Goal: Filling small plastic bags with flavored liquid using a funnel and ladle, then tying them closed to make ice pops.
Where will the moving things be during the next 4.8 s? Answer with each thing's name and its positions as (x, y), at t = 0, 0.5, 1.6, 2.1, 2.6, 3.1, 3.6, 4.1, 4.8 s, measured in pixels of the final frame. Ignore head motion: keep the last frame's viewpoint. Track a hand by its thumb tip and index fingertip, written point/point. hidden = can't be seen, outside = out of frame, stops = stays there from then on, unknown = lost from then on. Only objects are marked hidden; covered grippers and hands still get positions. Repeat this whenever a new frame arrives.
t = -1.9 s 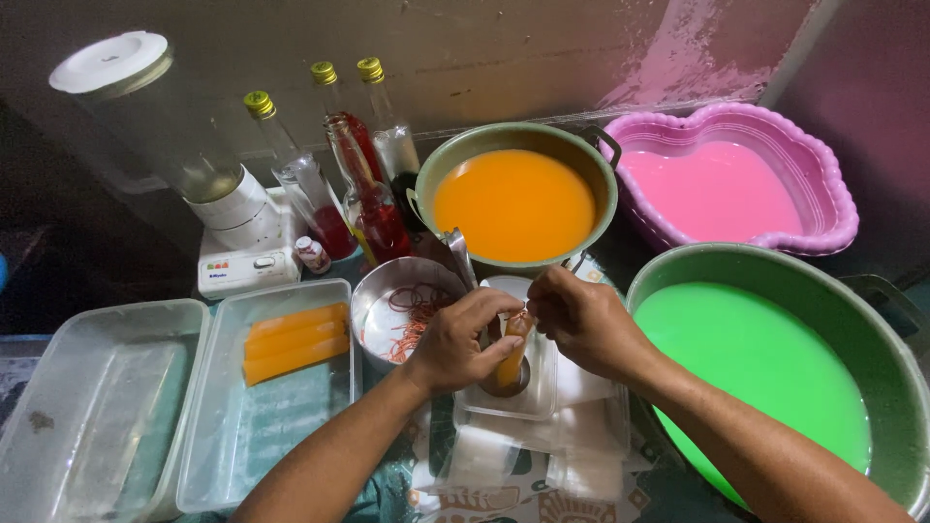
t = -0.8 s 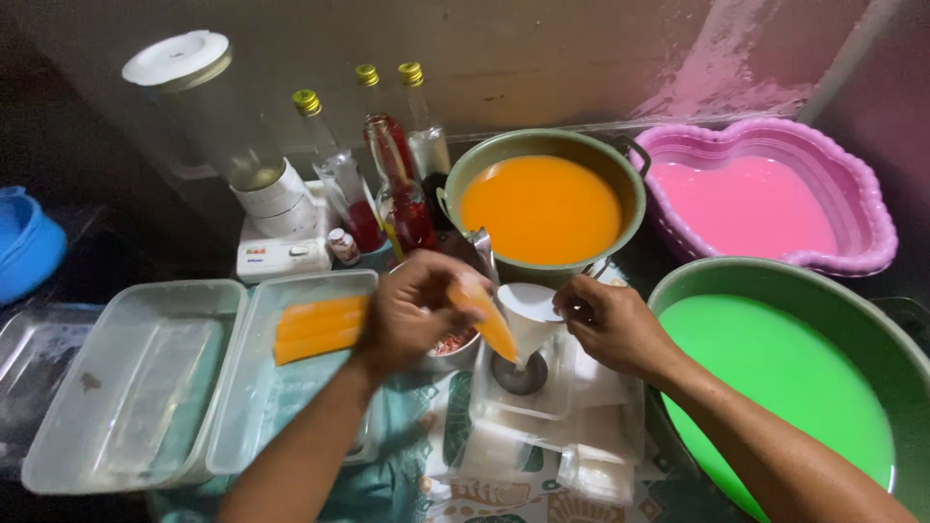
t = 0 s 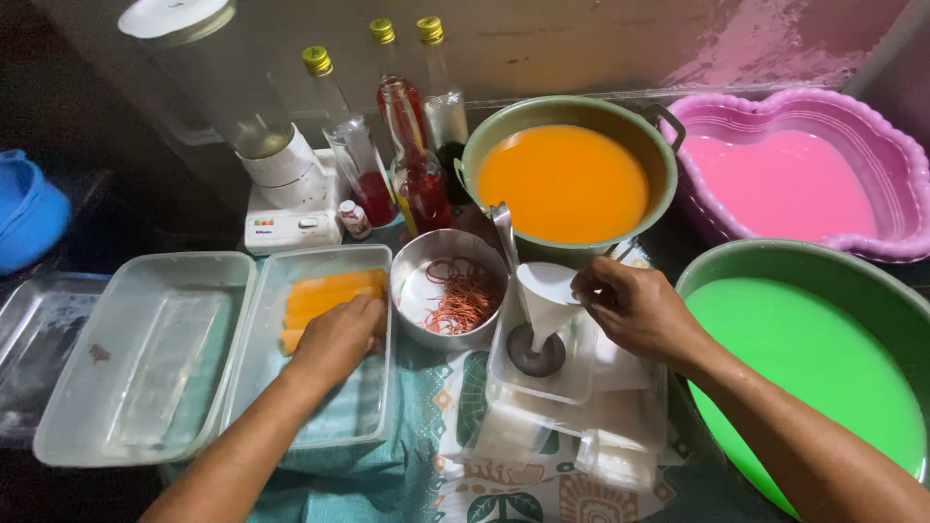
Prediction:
tied orange ice pop: (302, 340) (299, 337) (334, 335) stops
narrow clear plastic bag: hidden hidden hidden (604, 329) (604, 352) (611, 320) (625, 218) (568, 257) (587, 281)
left hand: (368, 339)/(373, 318) (365, 332)/(368, 319) (610, 379)/(599, 383) (601, 349)/(600, 347) (614, 354)/(598, 332) (613, 362)/(613, 335) (636, 374)/(636, 369) (574, 273)/(572, 273) (534, 314)/(528, 305)
right hand: (585, 302)/(580, 290) (576, 299)/(583, 298) (598, 292)/(590, 282) (621, 331)/(612, 314) (618, 360)/(616, 330) (620, 333)/(630, 326) (678, 234)/(678, 221) (626, 262)/(623, 254) (661, 246)/(658, 236)

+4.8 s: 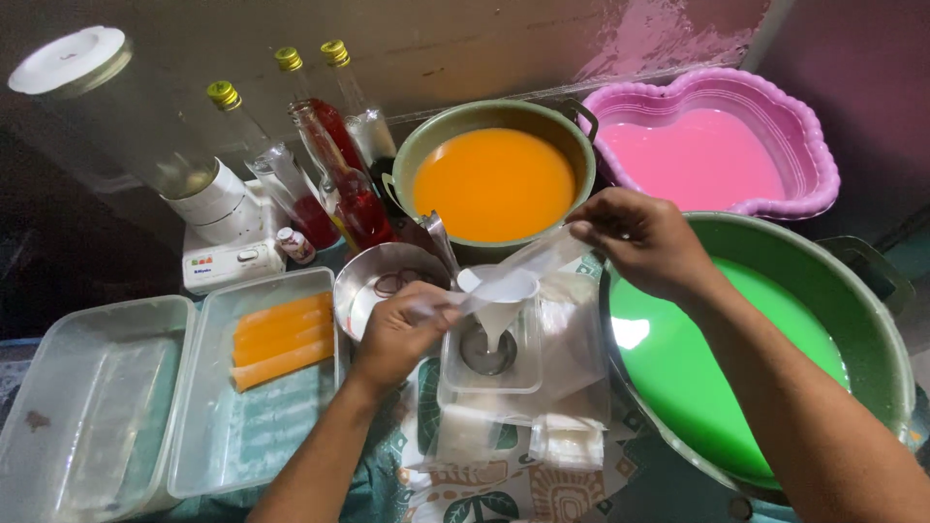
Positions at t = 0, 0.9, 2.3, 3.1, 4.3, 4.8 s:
narrow clear plastic bag: (511, 275) (477, 293) (469, 287) (471, 289) (466, 292) (464, 308)
white plastic funnel: (496, 307) (496, 307) (527, 188) (528, 194) (523, 214) (518, 218)
left hand: (465, 313)/(461, 306) (495, 276)/(498, 278) (478, 289)/(466, 285) (473, 283)/(476, 270) (465, 279)/(464, 270) (481, 292)/(476, 286)
right hand: (575, 232)/(571, 222) (488, 266)/(476, 257) (583, 219)/(589, 213) (584, 226)/(589, 218) (569, 240)/(573, 234) (565, 243)/(566, 239)

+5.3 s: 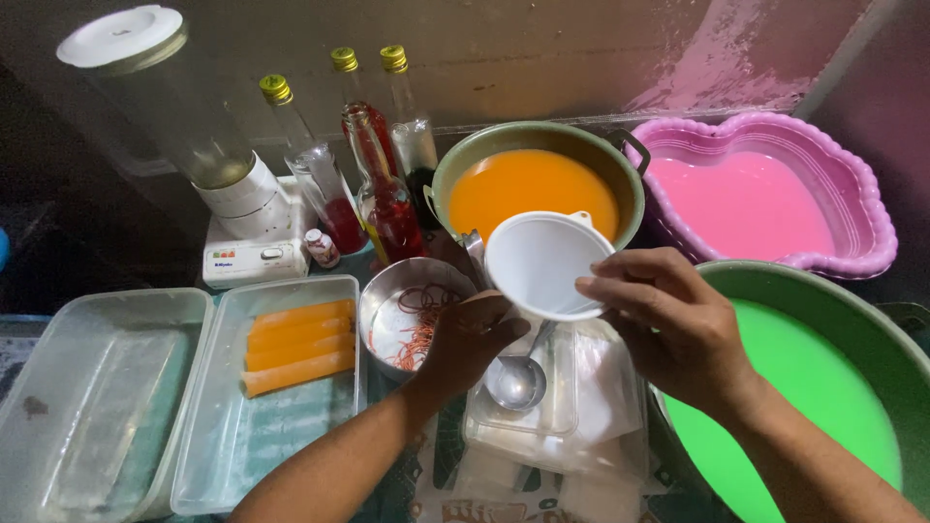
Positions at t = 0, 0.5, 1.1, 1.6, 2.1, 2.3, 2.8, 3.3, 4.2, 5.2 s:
narrow clear plastic bag: (514, 343) (513, 338) (506, 325) (492, 324) (494, 328) (495, 330) (493, 328) (501, 332) stops
white plastic funnel: (548, 267) (543, 256) (461, 223) (453, 215) (461, 218) (453, 216) (454, 216) (457, 218) (494, 231) (507, 245)
metal ladle: (536, 343) (536, 343) (536, 343) (544, 346) (556, 346) (557, 321) (545, 349) (628, 222) (604, 229) (577, 210)
left hand: (523, 324)/(505, 337) (523, 316)/(510, 326) (494, 286)/(493, 272) (486, 278)/(481, 266) (491, 279)/(484, 271) (488, 275)/(483, 269) (487, 272)/(476, 267) (489, 288)/(501, 274) (517, 286)/(500, 289) (516, 295)/(506, 305)
right hand: (608, 300)/(585, 286) (603, 287)/(583, 275) (580, 320)/(574, 295) (569, 315)/(578, 292) (590, 288)/(592, 278) (601, 279)/(595, 253) (577, 340)/(568, 324) (705, 213)/(721, 216) (673, 201)/(675, 205) (687, 213)/(694, 208)

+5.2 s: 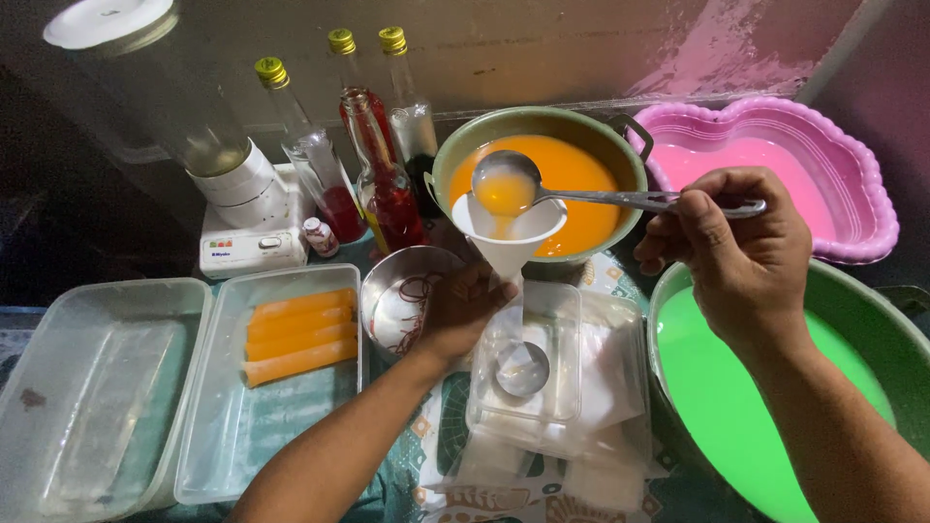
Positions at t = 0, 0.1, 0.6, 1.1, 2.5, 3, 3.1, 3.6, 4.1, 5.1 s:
white plastic funnel: (507, 234) (503, 229) (487, 222) (490, 220) (524, 238) (504, 233) (502, 232) (494, 232) (496, 235) (502, 225)
metal ladle: (581, 196) (582, 193) (573, 174) (596, 197) (622, 179) (603, 194) (600, 196) (587, 197) (579, 197) (602, 205)
left hand: (517, 283)/(506, 294) (513, 278)/(502, 291) (510, 276)/(505, 275) (521, 271)/(495, 291) (525, 297)/(484, 313) (516, 287)/(509, 288) (516, 286)/(512, 285) (514, 286)/(506, 285) (515, 279)/(502, 263) (532, 280)/(507, 288)
right hand: (691, 199)/(698, 194) (693, 202)/(699, 200) (693, 223)/(699, 209) (657, 210)/(658, 202) (744, 171)/(756, 169) (728, 223)/(735, 213) (722, 229)/(735, 218) (704, 246)/(717, 233) (706, 257)/(715, 240) (654, 223)/(654, 213)

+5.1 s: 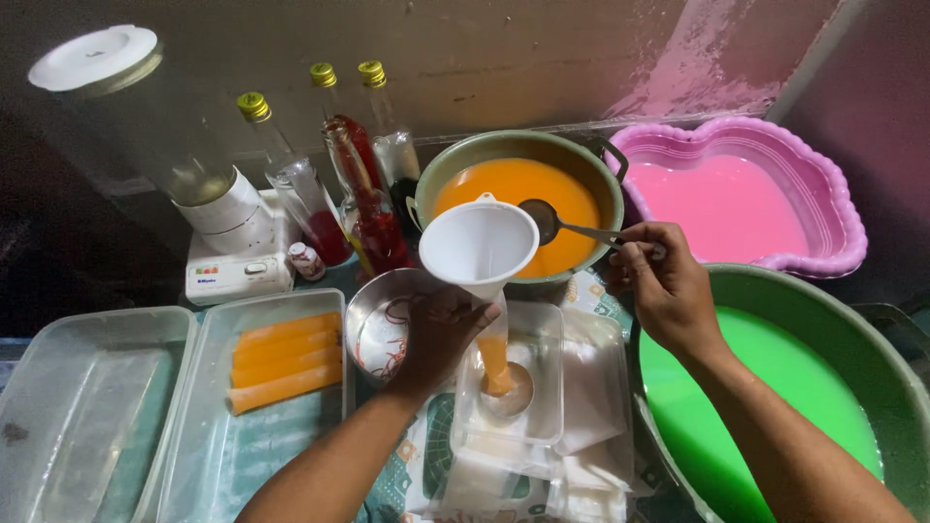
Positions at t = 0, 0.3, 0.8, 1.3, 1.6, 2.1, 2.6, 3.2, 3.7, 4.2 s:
white plastic funnel: (480, 250) (462, 243) (484, 239) (509, 255) (496, 250) (478, 245) (466, 238) (463, 233) (464, 236) (476, 234)
metal ladle: (577, 228) (568, 248) (608, 215) (606, 206) (573, 218) (548, 211) (547, 206) (571, 233) (592, 217) (607, 191)
left hand: (509, 303)/(485, 311) (498, 293)/(472, 307) (493, 301)/(491, 302) (508, 319)/(495, 317) (498, 303)/(468, 323) (493, 298)/(486, 300) (490, 293)/(485, 293) (493, 286)/(479, 300) (489, 288)/(479, 298) (492, 296)/(491, 297)
right hand: (627, 244)/(626, 235) (617, 245)/(618, 238) (682, 203)/(690, 208) (706, 200)/(715, 199) (682, 233)/(687, 222) (665, 253)/(667, 234) (665, 271)/(669, 252) (629, 239)/(627, 231) (648, 223)/(654, 216) (701, 205)/(708, 197)

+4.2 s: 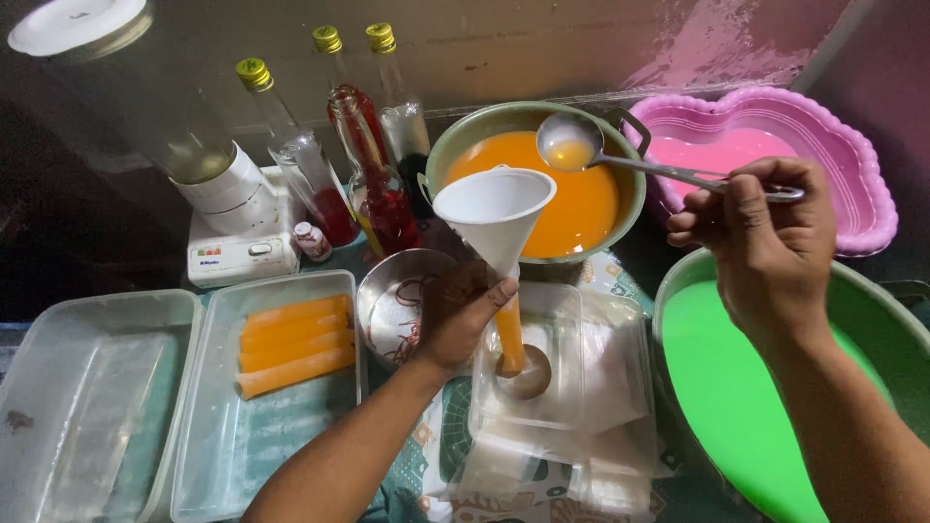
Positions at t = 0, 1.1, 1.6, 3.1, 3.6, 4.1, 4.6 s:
white plastic funnel: (496, 214) (486, 216) (485, 217) (486, 213) (488, 214) (518, 234) (587, 251)
metal ladle: (639, 166) (592, 165) (580, 176) (612, 305) (565, 360) (546, 349) (546, 349)
left hand: (513, 279)/(511, 279) (509, 277)/(507, 270) (510, 277)/(506, 276) (509, 280)/(501, 281) (510, 282)/(499, 291) (529, 301)/(521, 307) (514, 288)/(521, 279)
right hand: (744, 181)/(752, 172) (731, 238)/(746, 214) (731, 247)/(731, 231) (691, 234)/(675, 239) (610, 287)/(619, 272) (569, 298)/(566, 233) (663, 308)/(663, 272)

